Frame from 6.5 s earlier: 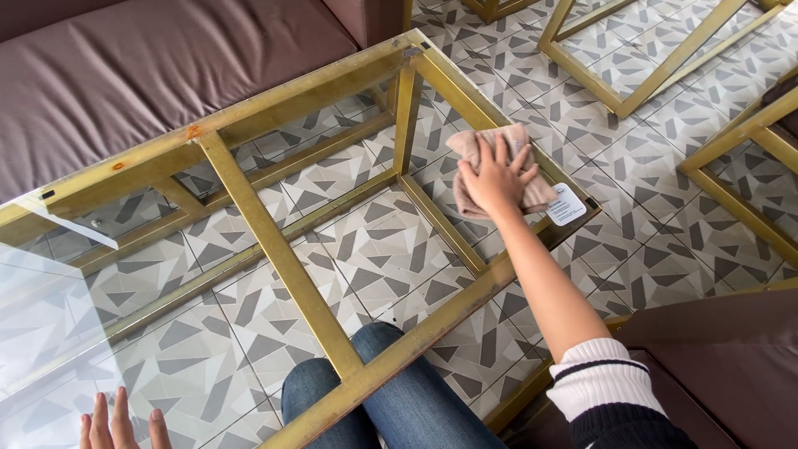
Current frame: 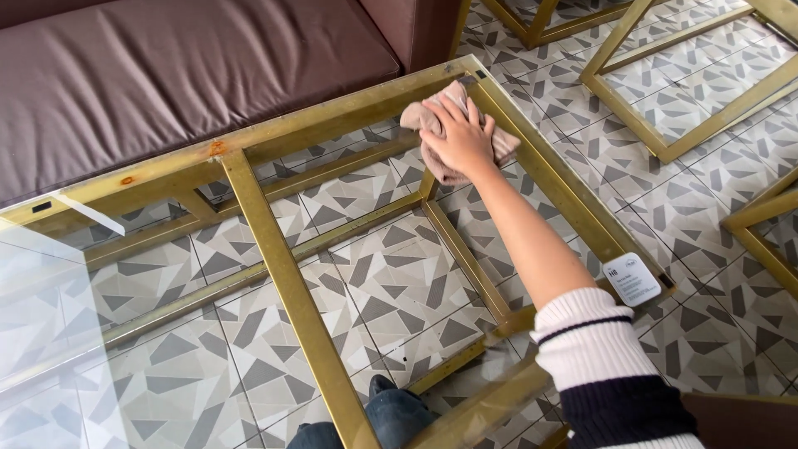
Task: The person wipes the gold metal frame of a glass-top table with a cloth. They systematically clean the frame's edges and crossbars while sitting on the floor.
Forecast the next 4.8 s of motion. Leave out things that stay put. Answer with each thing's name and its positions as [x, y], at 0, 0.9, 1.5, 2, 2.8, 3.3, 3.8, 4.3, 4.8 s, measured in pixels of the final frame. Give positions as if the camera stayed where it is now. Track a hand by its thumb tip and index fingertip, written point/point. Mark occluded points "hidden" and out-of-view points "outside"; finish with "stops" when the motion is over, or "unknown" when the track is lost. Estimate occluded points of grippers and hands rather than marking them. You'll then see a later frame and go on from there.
pinkish-beige striped cloth: [456, 132] [453, 153] [484, 135] [458, 98] [125, 293] [411, 122] [513, 132] [395, 197] [267, 308]
right hand: [422, 132]/[424, 104] [415, 151]/[421, 123] [450, 131]/[455, 104] [429, 83]/[445, 66] [69, 331]/[41, 298] [380, 119]/[374, 97] [483, 118]/[498, 101] [348, 201]/[351, 167] [216, 348]/[196, 305]

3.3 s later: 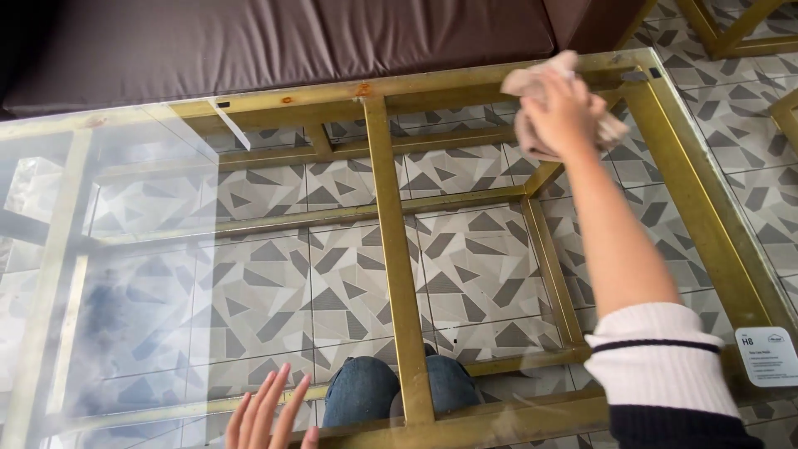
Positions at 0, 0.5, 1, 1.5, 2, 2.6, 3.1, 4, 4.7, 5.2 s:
pinkish-beige striped cloth: [561, 107] [677, 146] [523, 178] [375, 242] [647, 210] [448, 395] [657, 359] [656, 375] [439, 389] [685, 298]
left hand: [315, 424]/[306, 376] [331, 397]/[316, 354] [324, 411]/[307, 364] [323, 419]/[303, 368] [380, 266]/[371, 231] [377, 260]/[378, 231] [377, 260]/[379, 231] [370, 258]/[378, 230] [359, 260]/[378, 233] [362, 260]/[377, 229]
right hand: [529, 97]/[530, 72] [645, 122]/[670, 107] [475, 169]/[487, 137] [329, 259]/[321, 219] [607, 193]/[626, 166] [397, 409]/[391, 360] [608, 339]/[619, 299] [603, 366]/[612, 319] [396, 415]/[380, 367] [637, 280]/[657, 244]

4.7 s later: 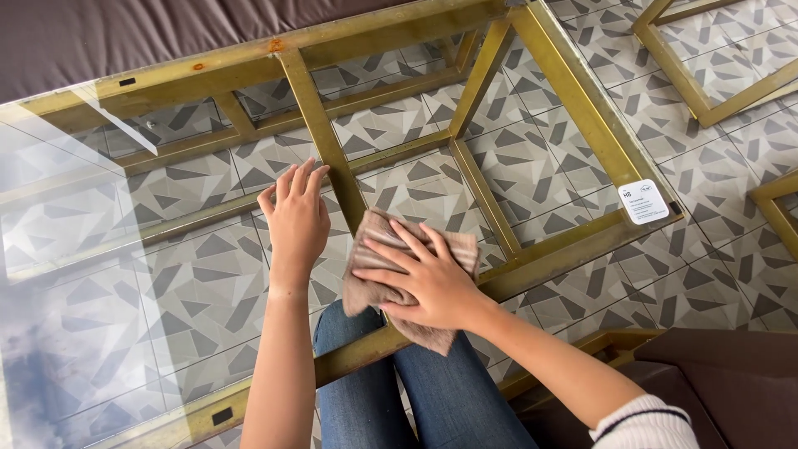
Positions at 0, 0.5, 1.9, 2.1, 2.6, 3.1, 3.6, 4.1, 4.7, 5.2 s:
pinkish-beige striped cloth: [410, 277] [578, 168] [403, 174] [413, 246] [585, 153] [430, 165] [572, 178] [435, 106] [561, 148] [400, 83]
right hand: [380, 307]/[358, 274] [543, 163]/[553, 131] [366, 191]/[354, 158] [381, 274]/[361, 237] [549, 147]/[561, 117] [390, 183]/[381, 148] [536, 179]/[541, 146] [396, 113]/[393, 77] [524, 150]/[530, 120] [364, 92]/[358, 62]

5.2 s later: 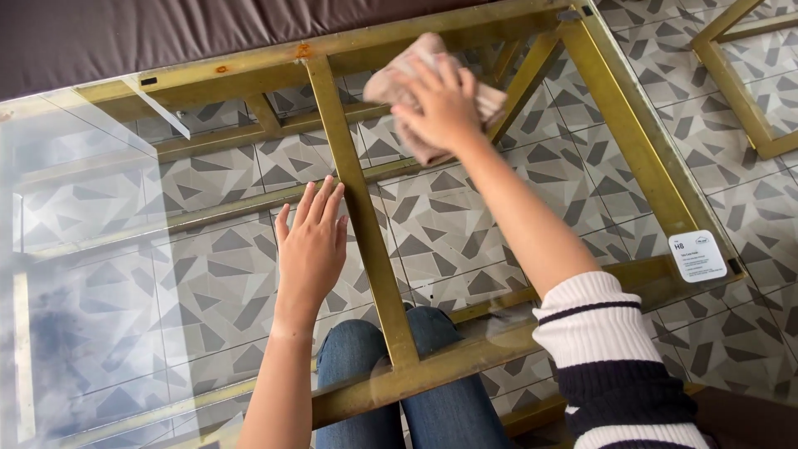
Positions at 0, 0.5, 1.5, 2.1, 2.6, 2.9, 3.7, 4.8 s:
pinkish-beige striped cloth: [434, 99] [527, 243] [431, 203] [587, 54] [397, 107] [533, 122] [314, 88] [264, 117]
left hand: [342, 218]/[341, 188] [342, 222]/[341, 189] [339, 221]/[339, 188] [345, 218]/[342, 185] [341, 222]/[342, 190] [341, 223]/[343, 189] [337, 222]/[334, 190] [198, 396]/[174, 354]
right hand: [394, 106]/[390, 73] [490, 258]/[478, 217] [394, 218]/[382, 182] [556, 35]/[572, 14] [367, 129]/[352, 95] [497, 134]/[489, 99] [272, 100]/[262, 63] [218, 131]/[206, 93]

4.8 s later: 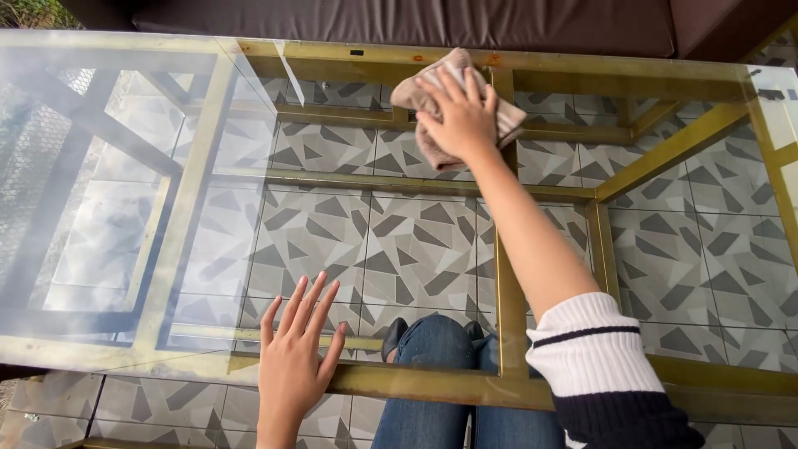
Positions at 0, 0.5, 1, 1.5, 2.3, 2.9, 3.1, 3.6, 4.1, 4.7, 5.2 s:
pinkish-beige striped cloth: [456, 109] [464, 262] [554, 110] [360, 110] [461, 96] [305, 208] [414, 223] [450, 90] [309, 204] [526, 225] [359, 188]
left hand: [344, 326]/[338, 283] [332, 314]/[329, 278] [332, 305]/[328, 270] [324, 304]/[323, 272] [321, 304]/[317, 273] [320, 310]/[317, 280] [320, 308]/[318, 282] [322, 303]/[320, 277] [320, 311]/[321, 283] [316, 309]/[317, 286] [312, 308]/[308, 290]
right hand: [416, 110]/[417, 75] [424, 279]/[409, 237] [519, 102]/[527, 77] [322, 118]/[317, 85] [427, 96]/[427, 69] [276, 232]/[249, 202] [379, 239]/[364, 201] [413, 89]/[419, 60] [281, 222]/[256, 190] [486, 226]/[484, 183] [321, 200]/[309, 167]

